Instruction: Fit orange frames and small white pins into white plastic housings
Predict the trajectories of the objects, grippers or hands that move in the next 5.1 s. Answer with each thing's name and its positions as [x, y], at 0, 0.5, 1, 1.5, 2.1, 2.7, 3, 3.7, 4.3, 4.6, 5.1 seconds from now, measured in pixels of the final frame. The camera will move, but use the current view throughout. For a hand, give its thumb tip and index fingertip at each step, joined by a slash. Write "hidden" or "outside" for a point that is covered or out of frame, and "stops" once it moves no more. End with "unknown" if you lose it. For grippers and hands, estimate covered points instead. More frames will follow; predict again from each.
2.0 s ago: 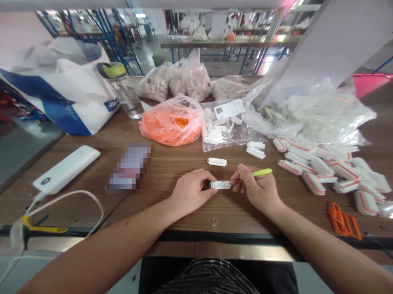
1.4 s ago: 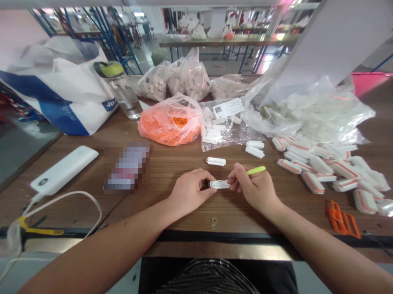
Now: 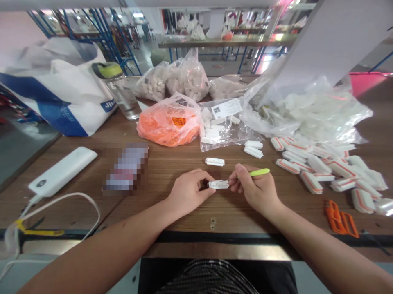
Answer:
right hand: [236, 165]/[232, 182] [231, 172]/[230, 188] [234, 168]/[230, 184] [236, 165]/[231, 182] [232, 169]/[229, 185] [233, 170]/[230, 185] [233, 170]/[230, 186] [237, 165]/[232, 182] [231, 169]/[230, 184] [238, 165]/[234, 182] [234, 170]/[231, 185]

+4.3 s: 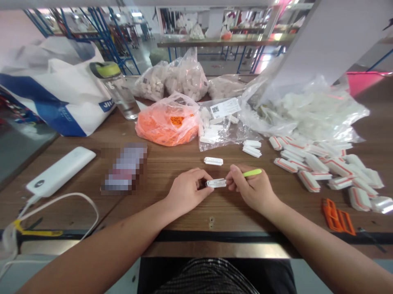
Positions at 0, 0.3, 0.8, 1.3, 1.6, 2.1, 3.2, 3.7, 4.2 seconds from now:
pick tool with yellow-green handle: [244, 175] [252, 173] [247, 176] [254, 174] [248, 174] stops
right hand: [230, 168]/[229, 183] [236, 164]/[232, 181] [232, 169]/[230, 185] [238, 165]/[232, 181] stops

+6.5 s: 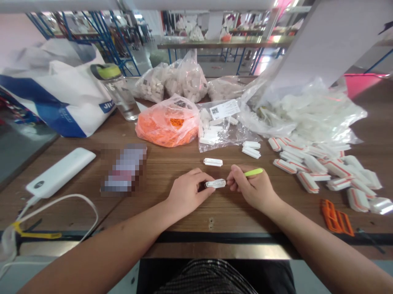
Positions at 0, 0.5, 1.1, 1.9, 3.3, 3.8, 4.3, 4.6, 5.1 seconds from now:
pick tool with yellow-green handle: [246, 175] [252, 173] [249, 171] [247, 177] [245, 176] [246, 171] [245, 172] [247, 173] [256, 168]
right hand: [231, 167]/[230, 183] [237, 163]/[233, 181] [235, 163]/[232, 181] [232, 170]/[232, 186] [232, 167]/[230, 184] [232, 163]/[230, 180] [231, 163]/[230, 180] [232, 165]/[230, 183] [238, 160]/[237, 177]

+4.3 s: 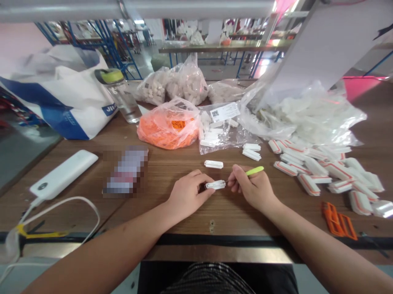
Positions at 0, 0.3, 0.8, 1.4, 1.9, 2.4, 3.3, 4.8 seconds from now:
pick tool with yellow-green handle: [247, 174] [249, 176] [258, 171] [253, 173] [247, 178] [250, 178] [252, 172] [253, 173]

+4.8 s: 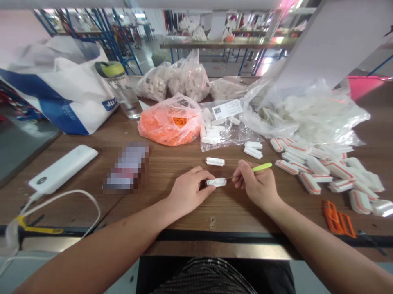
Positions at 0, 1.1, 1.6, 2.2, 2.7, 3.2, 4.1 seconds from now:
right hand: [240, 159]/[236, 178] [239, 160]/[236, 179] [236, 161]/[234, 179] [236, 160]/[234, 180] [235, 158]/[233, 176] [238, 158]/[235, 177] [234, 167]/[233, 183]

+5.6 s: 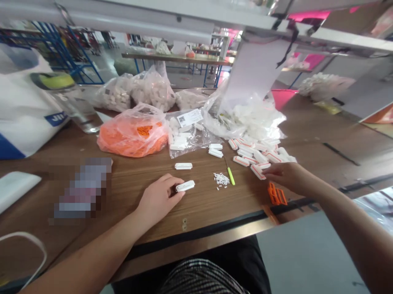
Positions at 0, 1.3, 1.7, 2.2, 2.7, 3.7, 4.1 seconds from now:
white plastic housing: [185, 186] [191, 195] [190, 189] [189, 184] [192, 187] [189, 185] [186, 184]
orange plastic frame: [273, 194] [207, 198] [203, 192] [197, 190] [197, 189] [194, 191] [191, 183]
left hand: [181, 192]/[184, 187] [188, 202]/[191, 189] [191, 193]/[194, 187] [193, 190]/[193, 176] [195, 192]/[195, 176] [195, 190]/[192, 179] [193, 189]/[187, 181]
right hand: [264, 174]/[262, 176] [208, 190]/[206, 194] [206, 184]/[204, 188] [202, 183]/[199, 186] [199, 180]/[196, 183] [196, 185]/[195, 191] [194, 185]/[190, 187]

